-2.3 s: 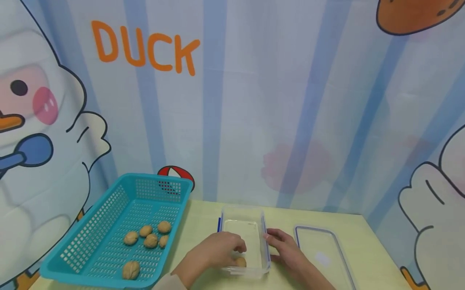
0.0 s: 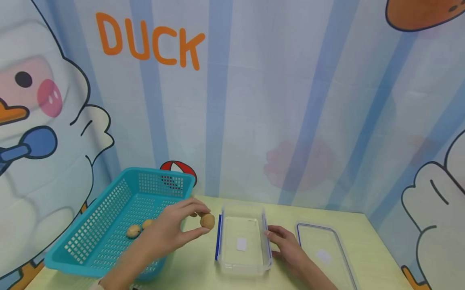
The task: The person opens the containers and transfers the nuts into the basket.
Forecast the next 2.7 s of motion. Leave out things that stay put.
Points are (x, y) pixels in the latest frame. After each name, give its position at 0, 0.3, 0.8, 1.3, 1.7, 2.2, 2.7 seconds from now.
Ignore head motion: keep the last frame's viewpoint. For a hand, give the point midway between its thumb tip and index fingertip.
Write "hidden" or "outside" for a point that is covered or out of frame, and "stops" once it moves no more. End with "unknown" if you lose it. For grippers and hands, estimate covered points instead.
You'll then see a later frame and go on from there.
brown walnut: (208, 221) (186, 211) (166, 209) (162, 212) (162, 217) (160, 227) hidden
left hand: (211, 217) (190, 208) (173, 205) (170, 207) (169, 211) (169, 205) (192, 205)

